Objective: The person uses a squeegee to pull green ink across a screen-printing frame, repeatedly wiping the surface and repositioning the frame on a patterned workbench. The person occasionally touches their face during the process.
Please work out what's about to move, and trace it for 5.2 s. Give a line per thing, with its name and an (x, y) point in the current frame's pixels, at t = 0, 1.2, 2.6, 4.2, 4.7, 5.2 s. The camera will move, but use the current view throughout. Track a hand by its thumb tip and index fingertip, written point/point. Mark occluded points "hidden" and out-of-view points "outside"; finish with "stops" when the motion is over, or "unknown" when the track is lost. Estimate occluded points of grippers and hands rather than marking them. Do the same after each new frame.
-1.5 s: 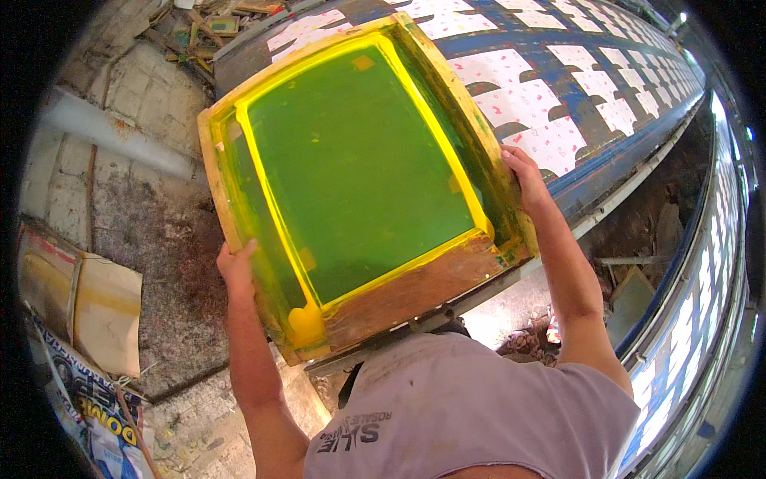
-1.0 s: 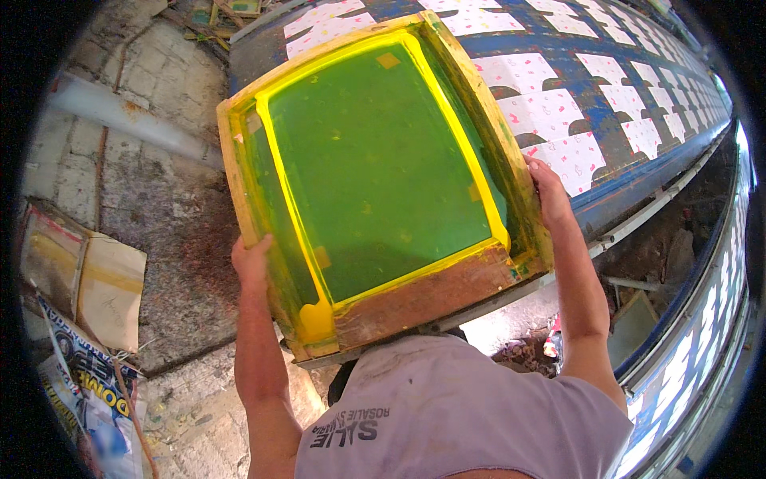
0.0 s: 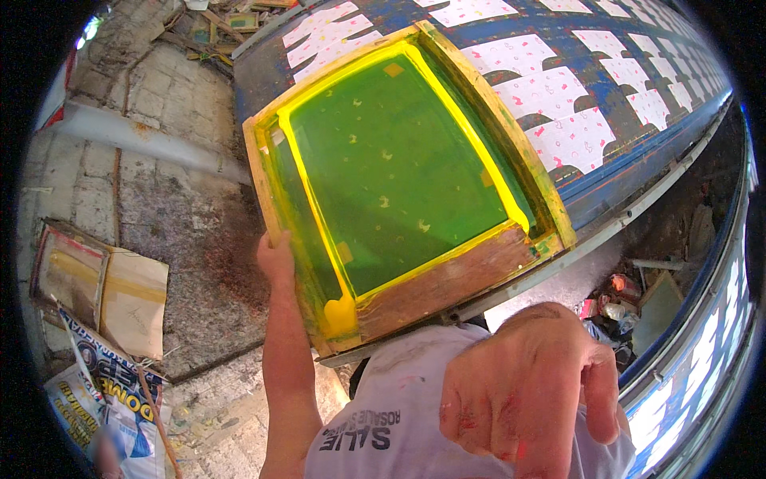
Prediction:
wooden screen-printing frame with green mesh: (399, 180) (398, 185) (387, 188) (400, 186) (399, 177) (497, 124)
wooden squeegee: (445, 280) (429, 299) (374, 137) (430, 308) (432, 271) (521, 234)
left hand: (286, 233)/(277, 229) (289, 231)/(282, 222) (284, 229)/(281, 234) (297, 235)/(284, 237) (275, 223)/(265, 222) (354, 181)/(341, 177)
right hand: (639, 450)/outside (468, 301)/(447, 283) (387, 145)/(362, 139) (428, 310)/(423, 289) (536, 187)/(544, 152) (607, 148)/(607, 123)

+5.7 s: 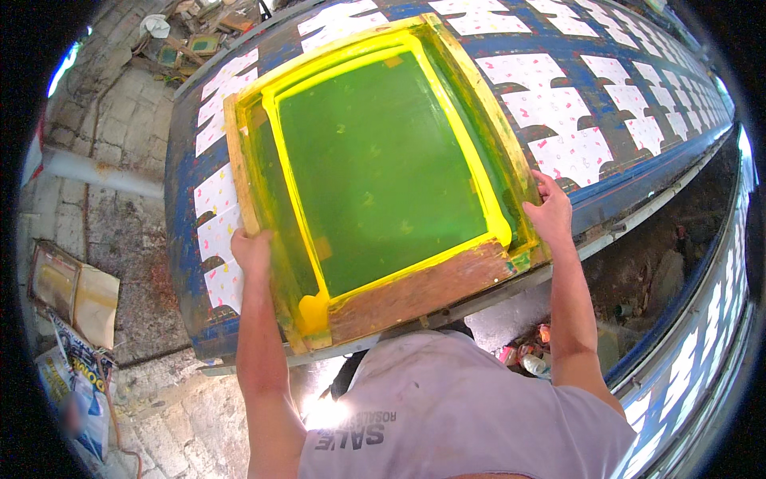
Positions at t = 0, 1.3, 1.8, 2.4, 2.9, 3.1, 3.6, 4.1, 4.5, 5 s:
wooden screen-printing frame with green mesh: (383, 180) (394, 189) (391, 184) (384, 175) (388, 178) (389, 179) (396, 180) (395, 178) (463, 137) (549, 125)
wooden squeegee: (419, 291) (436, 275) (408, 209) (360, 74) (371, 108) (391, 159) (428, 279) (421, 268) (457, 250) (556, 231)
left hand: (266, 231)/(259, 227) (291, 215)/(275, 210) (286, 218)/(267, 215) (268, 219)/(267, 232) (266, 218)/(268, 234) (268, 214)/(269, 231) (286, 222)/(270, 223) (268, 214)/(256, 210) (302, 182)/(287, 184) (434, 155)/(421, 155)
right hand: (526, 204)/(533, 172) (457, 279)/(434, 264) (420, 214)/(401, 203) (369, 77)/(355, 73) (383, 109)/(368, 107) (402, 159)/(388, 155) (430, 294)/(422, 277) (528, 203)/(539, 175) (578, 174)/(583, 147) (628, 167)/(631, 145)

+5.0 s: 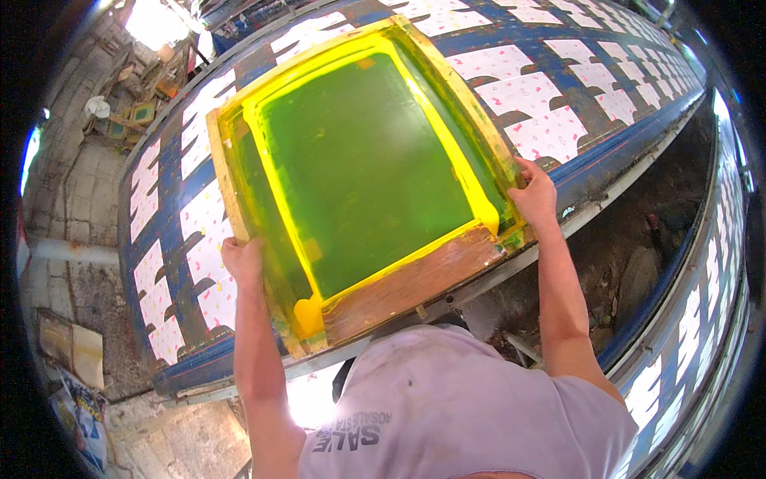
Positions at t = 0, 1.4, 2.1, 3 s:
wooden squeegee: (413, 285) (423, 262) (382, 183) (341, 84)
left hand: (257, 240)/(245, 243) (280, 224)/(261, 223) (279, 226)/(258, 226) (267, 239)/(247, 243)
right hand: (512, 191)/(516, 159) (445, 259)/(422, 253) (401, 184)/(377, 179) (349, 81)/(336, 80)

